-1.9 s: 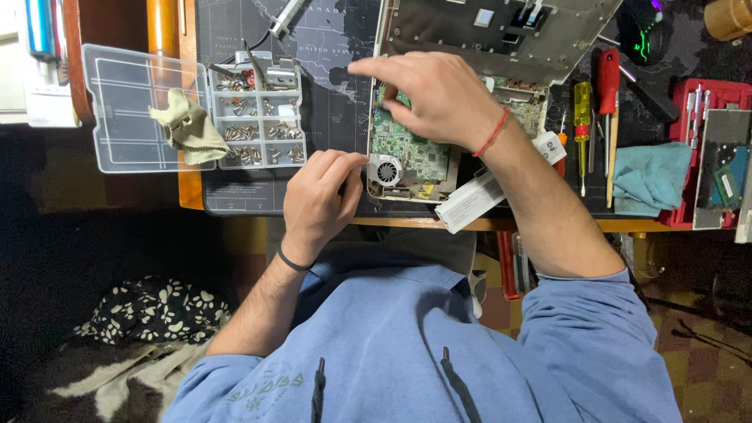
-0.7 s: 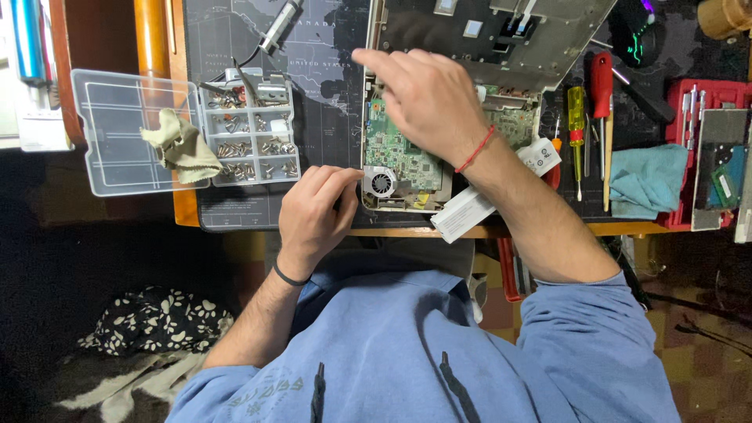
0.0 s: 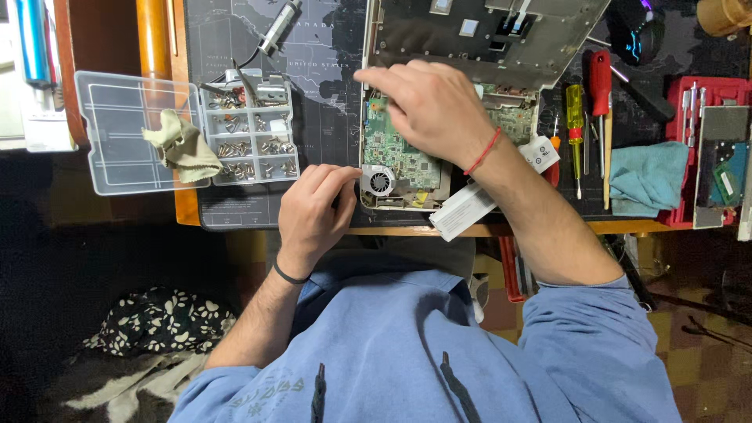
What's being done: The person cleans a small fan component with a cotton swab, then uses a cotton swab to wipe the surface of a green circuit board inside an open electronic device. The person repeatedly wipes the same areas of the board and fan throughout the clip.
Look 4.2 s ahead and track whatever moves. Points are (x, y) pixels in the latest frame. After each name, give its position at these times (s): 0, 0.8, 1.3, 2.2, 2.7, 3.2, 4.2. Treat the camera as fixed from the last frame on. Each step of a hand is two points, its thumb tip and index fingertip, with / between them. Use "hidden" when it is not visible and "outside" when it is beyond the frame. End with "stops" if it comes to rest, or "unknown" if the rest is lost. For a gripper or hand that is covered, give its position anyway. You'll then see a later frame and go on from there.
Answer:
right hand: (396, 99)/(360, 74) (389, 132)/(347, 110) (386, 121)/(355, 95) (388, 142)/(348, 125) (392, 150)/(348, 133) (391, 152)/(352, 137) (403, 160)/(367, 146)

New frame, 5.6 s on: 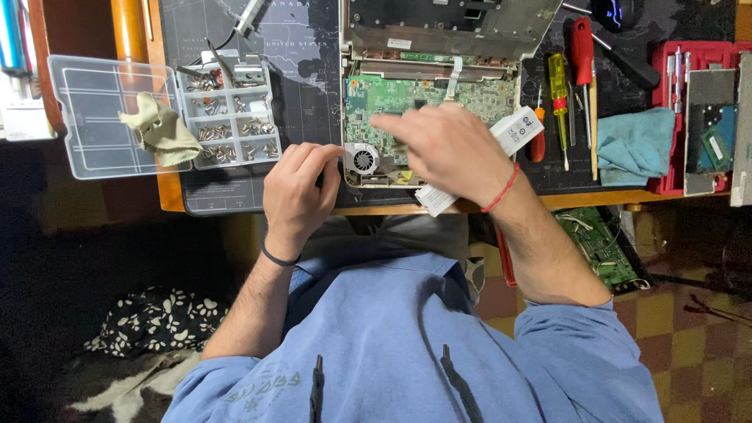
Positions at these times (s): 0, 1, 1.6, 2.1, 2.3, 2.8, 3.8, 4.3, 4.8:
right hand: (407, 140)/(371, 122) (415, 146)/(409, 155) (412, 155)/(388, 128) (426, 145)/(401, 112) (422, 149)/(394, 119) (424, 153)/(393, 124) (433, 148)/(402, 121) (430, 142)/(399, 125) (420, 153)/(384, 138)

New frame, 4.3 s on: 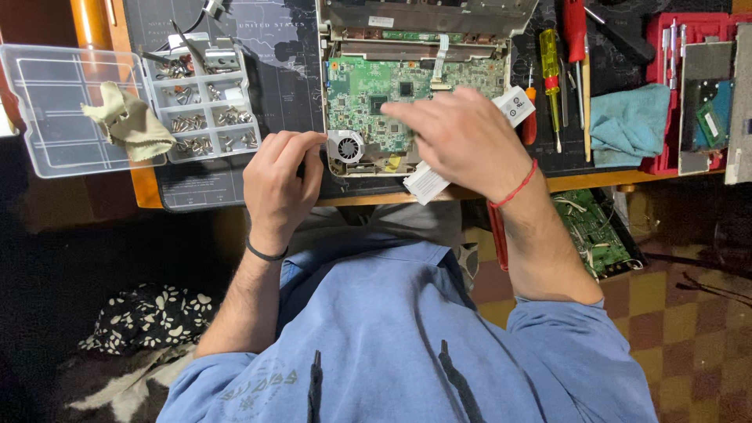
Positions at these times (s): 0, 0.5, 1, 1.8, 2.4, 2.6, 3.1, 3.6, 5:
right hand: (417, 128)/(384, 111) (406, 140)/(369, 125) (407, 141)/(373, 118) (410, 136)/(376, 114) (410, 124)/(376, 109) (412, 128)/(374, 116) (413, 108)/(381, 85) (399, 129)/(366, 109) (393, 129)/(360, 117)

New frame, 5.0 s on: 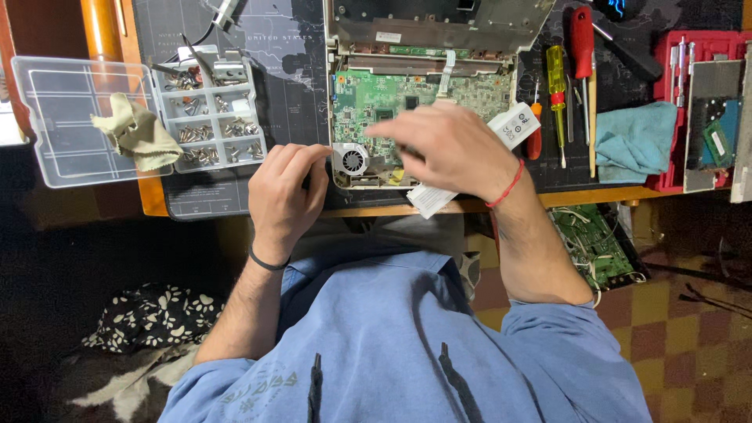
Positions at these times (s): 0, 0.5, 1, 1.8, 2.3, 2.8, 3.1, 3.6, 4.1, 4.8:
right hand: (398, 144)/(366, 131) (404, 116)/(374, 95) (389, 122)/(360, 106) (377, 123)/(344, 107) (383, 142)/(348, 128) (380, 139)/(346, 125) (405, 114)/(371, 93) (391, 121)/(357, 100) (411, 102)/(382, 80) (411, 140)/(387, 121)

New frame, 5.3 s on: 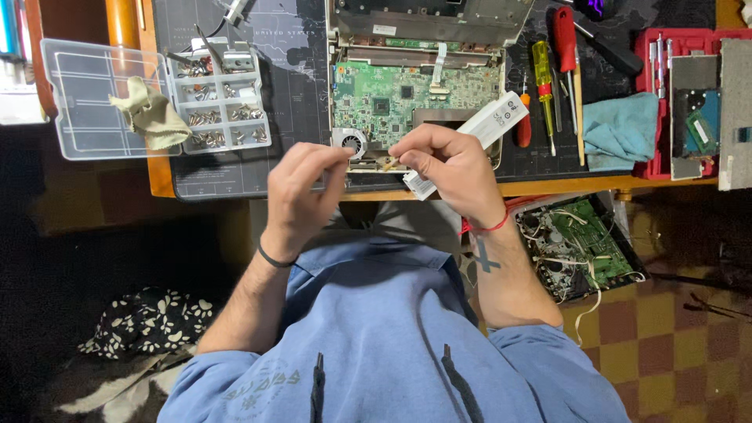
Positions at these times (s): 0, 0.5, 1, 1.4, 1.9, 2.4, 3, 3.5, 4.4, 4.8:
cotton swab: (392, 162) (387, 191) (393, 199) (401, 206) (397, 204) (409, 182) (407, 105) (373, 98) stops
left hand: (343, 159)/(355, 152) (379, 189)/(378, 190) (388, 196)/(388, 197) (365, 200)/(374, 205) (379, 202)/(382, 208) (361, 175)/(374, 181) (336, 132)/(342, 117) (333, 123)/(343, 122) stops
right hand: (398, 149)/(390, 144) (388, 190)/(385, 178) (399, 196)/(394, 194) (411, 202)/(409, 203) (407, 195)/(404, 201) (420, 173)/(418, 177) (418, 103)/(416, 107) (380, 97)/(369, 90) (382, 95)/(364, 85) (377, 93)/(363, 83)

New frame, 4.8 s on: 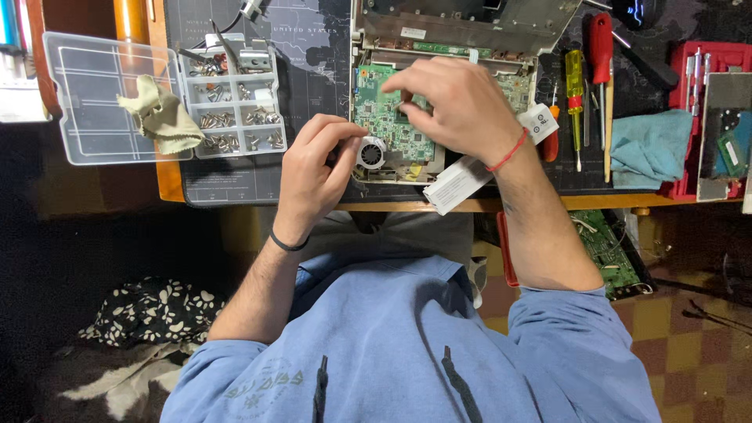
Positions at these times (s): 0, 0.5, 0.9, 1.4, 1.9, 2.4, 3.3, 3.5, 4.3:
cotton swab: (396, 107) (423, 111) (402, 120) (427, 111) (412, 102) (434, 102) (440, 101) (436, 98) (457, 93)
left hand: (355, 136)/(365, 135) (356, 137)/(365, 136) (356, 137)/(365, 136) (356, 138)/(364, 136) (358, 138)/(366, 137) (359, 136)/(367, 134) (358, 128)/(366, 122) stops
right hand: (401, 102)/(387, 91) (433, 107)/(419, 94) (409, 118)/(414, 119) (443, 101)/(440, 112) (427, 92)/(424, 103) (451, 97)/(447, 102) (458, 95)/(448, 100) (452, 90)/(444, 96) (474, 90)/(461, 94)

